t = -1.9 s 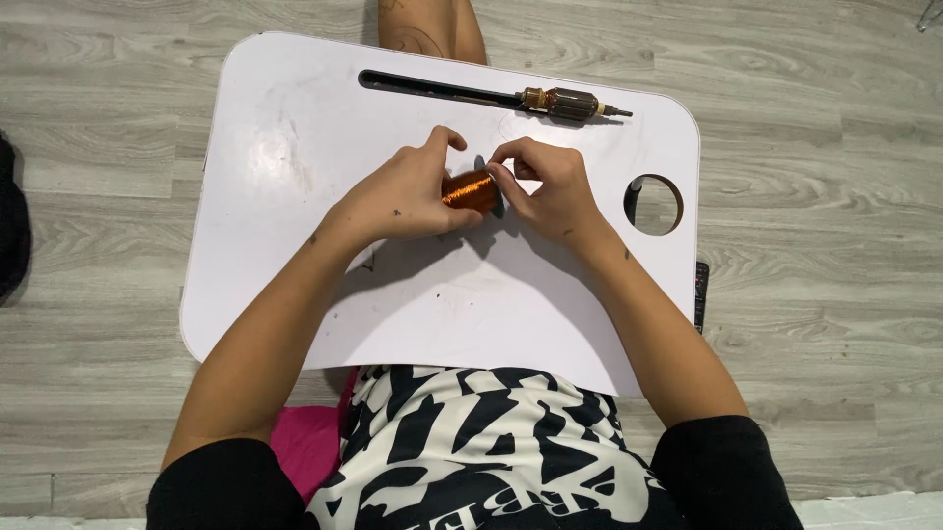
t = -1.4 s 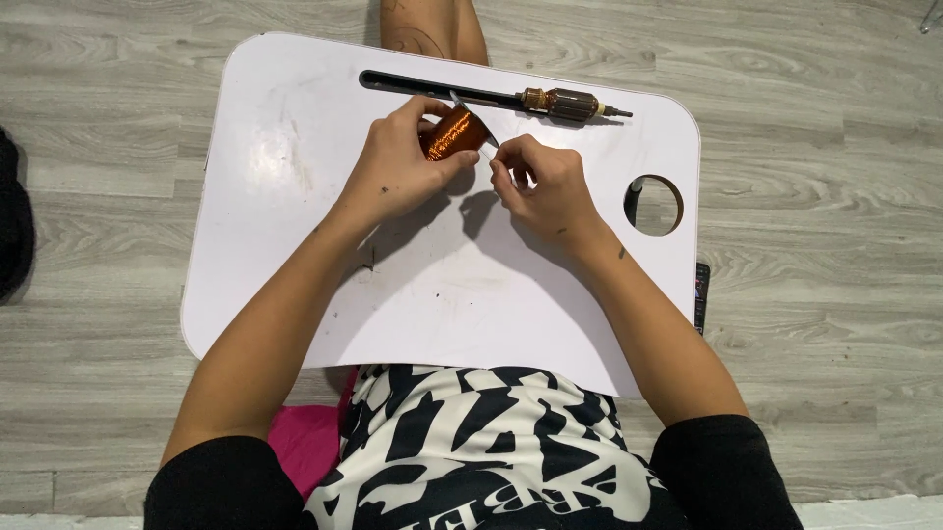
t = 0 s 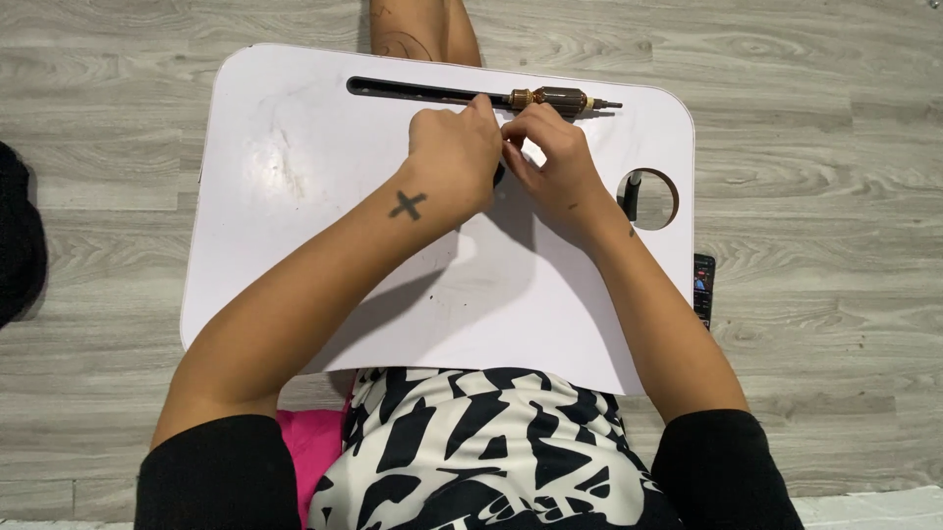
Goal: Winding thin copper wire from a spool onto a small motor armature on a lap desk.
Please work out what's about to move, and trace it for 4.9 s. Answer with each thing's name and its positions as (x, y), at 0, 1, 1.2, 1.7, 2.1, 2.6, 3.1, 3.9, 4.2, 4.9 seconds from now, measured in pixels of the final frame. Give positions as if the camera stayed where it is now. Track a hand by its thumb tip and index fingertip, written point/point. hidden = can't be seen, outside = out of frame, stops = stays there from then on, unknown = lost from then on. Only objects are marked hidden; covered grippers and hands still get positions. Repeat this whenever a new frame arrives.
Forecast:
copper wire spool with teal ends: (469, 179) (476, 105) (481, 103) (482, 103) (469, 102) (419, 78) (406, 70) (413, 77) (398, 69) (371, 58)
small motor armature: (560, 100) (560, 100) (560, 100) (558, 100) (559, 90) (548, 96) (538, 110) (564, 89) (570, 88) (566, 98)
left hand: (468, 169)/(463, 132) (495, 120)/(481, 92) (507, 111)/(490, 93) (512, 114)/(492, 81) (502, 117)/(484, 89) (455, 84)/(429, 73) (441, 71)/(416, 58) (450, 81)/(424, 71) (433, 72)/(411, 58) (413, 53)/(381, 42)
right hand: (504, 150)/(500, 144) (508, 123)/(504, 110) (515, 125)/(511, 112) (558, 116)/(567, 68) (556, 110)/(562, 75) (540, 114)/(545, 79) (521, 129)/(535, 93) (557, 105)/(574, 73) (574, 95)/(572, 73) (557, 108)/(569, 77)

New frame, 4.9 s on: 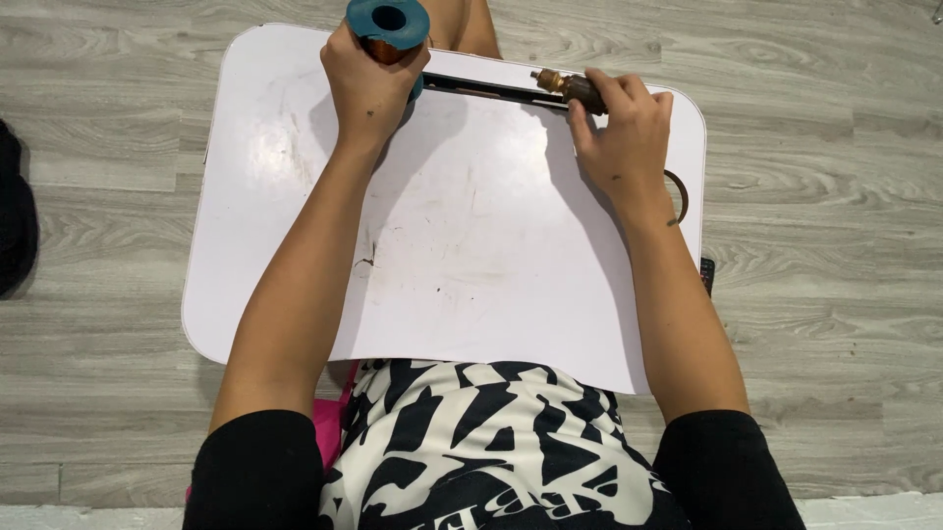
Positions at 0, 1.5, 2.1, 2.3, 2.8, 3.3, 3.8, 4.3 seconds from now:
copper wire spool with teal ends: (387, 43) (350, 28) (319, 7) (303, 7) (286, 50) (247, 38) (236, 37) (223, 33)
small motor armature: (584, 93) (625, 78) (616, 109) (601, 105) (620, 86) (600, 121) (611, 91) (639, 81)
left hand: (430, 39)/(398, 26) (398, 18)/(364, 15) outside outside (330, 45)/(300, 40) (291, 23)/(264, 29) (281, 18)/(253, 21) (268, 18)/(240, 21)
right hand: (574, 103)/(588, 71) (618, 85)/(625, 62) (602, 127)/(607, 95) (588, 119)/(599, 91) (628, 91)/(623, 76) (587, 141)/(594, 107) (600, 101)/(614, 76) (662, 70)/(644, 68)

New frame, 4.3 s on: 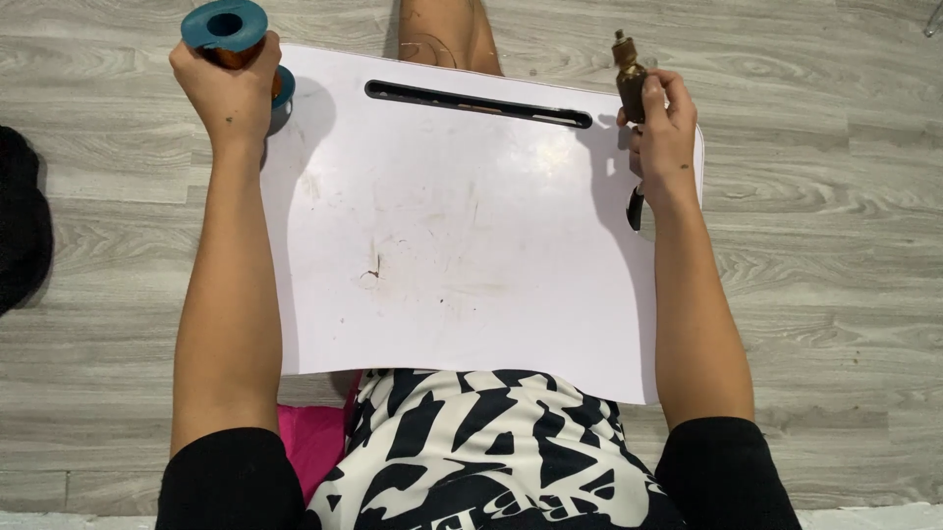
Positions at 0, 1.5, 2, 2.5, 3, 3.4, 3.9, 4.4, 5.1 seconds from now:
copper wire spool with teal ends: (233, 47) (320, 68) (379, 98) (314, 66) (252, 74) (244, 78) (237, 78) (242, 85) (270, 106)
small motor armature: (634, 88) (571, 110) (575, 117) stops
left hand: (275, 32)/(248, 35) (362, 59)/(323, 41) (427, 111)/(397, 93) (367, 72)/(331, 46) (303, 82)/(278, 58) (294, 96)/(267, 66) (274, 92)/(221, 33) (274, 92)/(220, 43) (304, 111)/(264, 73)
right hand: (655, 78)/(638, 76) (542, 129)/(549, 80) (436, 103)/(460, 122) (510, 84)/(544, 118) (556, 110)/(583, 146) (585, 123)/(608, 162) (617, 130)/(642, 171) (639, 152)/(662, 187) (667, 180)/(687, 188)

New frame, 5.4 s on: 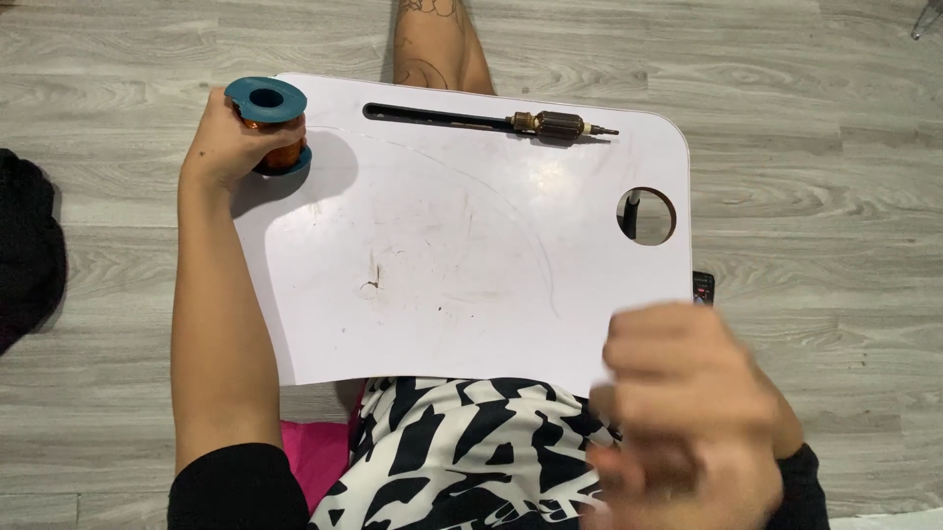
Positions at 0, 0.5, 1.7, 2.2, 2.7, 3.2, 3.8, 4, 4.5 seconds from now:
copper wire spool with teal ends: (273, 125) (286, 127) (289, 126) (375, 146) (436, 186) (449, 189) (479, 237) (475, 210) (456, 156)
left hand: (304, 129)/(267, 93) (315, 135)/(272, 93) (322, 137)/(300, 104) (402, 166)/(379, 151) (446, 227)/(457, 157) (454, 230)/(461, 165) (475, 265)/(473, 188) (484, 234)/(469, 165) (470, 178)/(461, 127)
right hand: (579, 438)/(625, 453) (641, 519)/(735, 516) (661, 521)/outside (438, 177)/(445, 152) (489, 187)/(486, 190) (498, 184)/(498, 184) (505, 183)/(506, 188) (497, 198)/(499, 200) (504, 183)/(507, 184)

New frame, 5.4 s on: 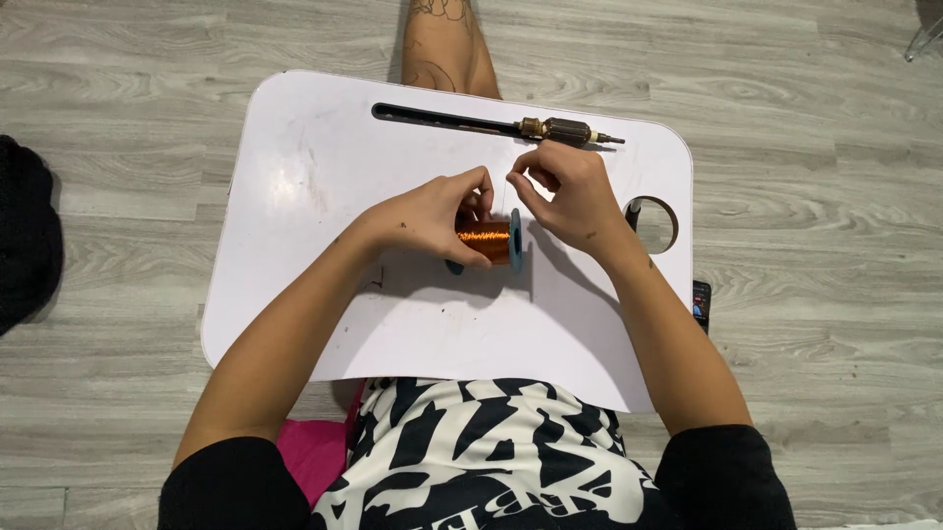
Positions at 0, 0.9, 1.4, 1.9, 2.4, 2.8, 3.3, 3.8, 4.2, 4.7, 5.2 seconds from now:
copper wire spool with teal ends: (485, 241) (458, 162) (452, 151) (452, 152) (451, 153) (450, 158) (449, 165) (454, 173) (449, 171) (458, 167) (450, 144)
left hand: (481, 270)/(486, 216) (469, 187)/(454, 143) (467, 173)/(447, 134) (462, 173)/(445, 135) (462, 174)/(443, 134) (450, 188)/(449, 133) (443, 192)/(459, 139) (441, 196)/(468, 146) (453, 196)/(472, 143) (471, 201)/(482, 138) (452, 174)/(459, 111)
right hand: (518, 175)/(516, 175) (495, 195)/(501, 196) (489, 202)/(491, 204) (488, 209)/(485, 201) (487, 214)/(488, 207) (505, 189)/(504, 186) (534, 151)/(537, 151) (544, 139)/(545, 142) (567, 157)/(570, 152) (478, 224)/(505, 117) (499, 182)/(499, 152)

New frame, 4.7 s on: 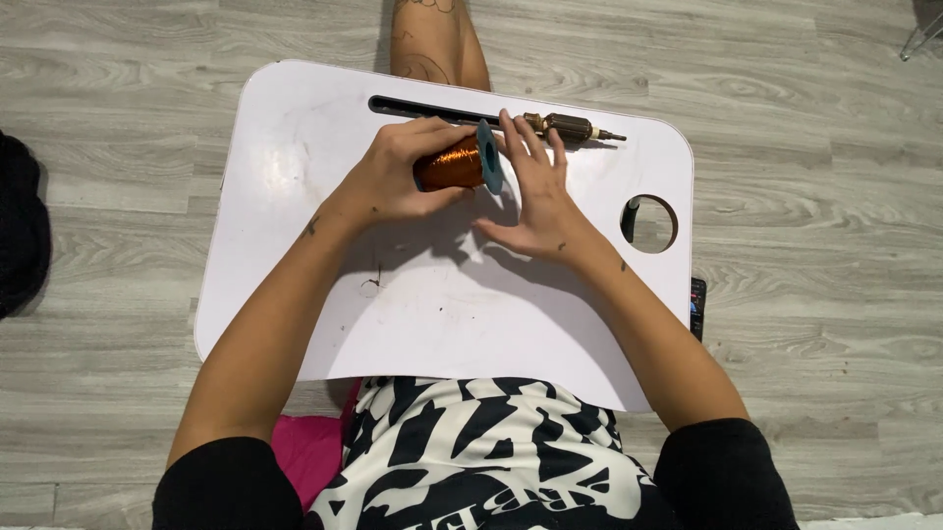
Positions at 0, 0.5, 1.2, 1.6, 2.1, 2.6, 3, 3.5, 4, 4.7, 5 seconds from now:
copper wire spool with teal ends: (454, 162) (446, 139) (410, 115) (336, 66) (343, 78) (361, 87) (358, 95) (333, 81) (303, 65) (306, 77) (310, 81)
left hand: (467, 196)/(479, 133) (447, 169)/(455, 104) (434, 144)/(422, 75) (362, 82)/(329, 35) (357, 105)/(335, 49) (352, 107)/(357, 58) (336, 110)/(364, 65) (338, 110)/(334, 48) (341, 79)/(287, 32) (345, 105)/(313, 75) (339, 119)/(307, 62)
right hand: (474, 219)/(502, 112) (496, 177)/(496, 148) (582, 115)/(583, 117) (543, 156)/(538, 154) (570, 151)/(565, 158) (579, 156)/(576, 168) (600, 154)/(592, 157) (749, 78)/(712, 74) (738, 71)/(702, 76) (769, 63)/(736, 65) (796, 66)/(770, 78)

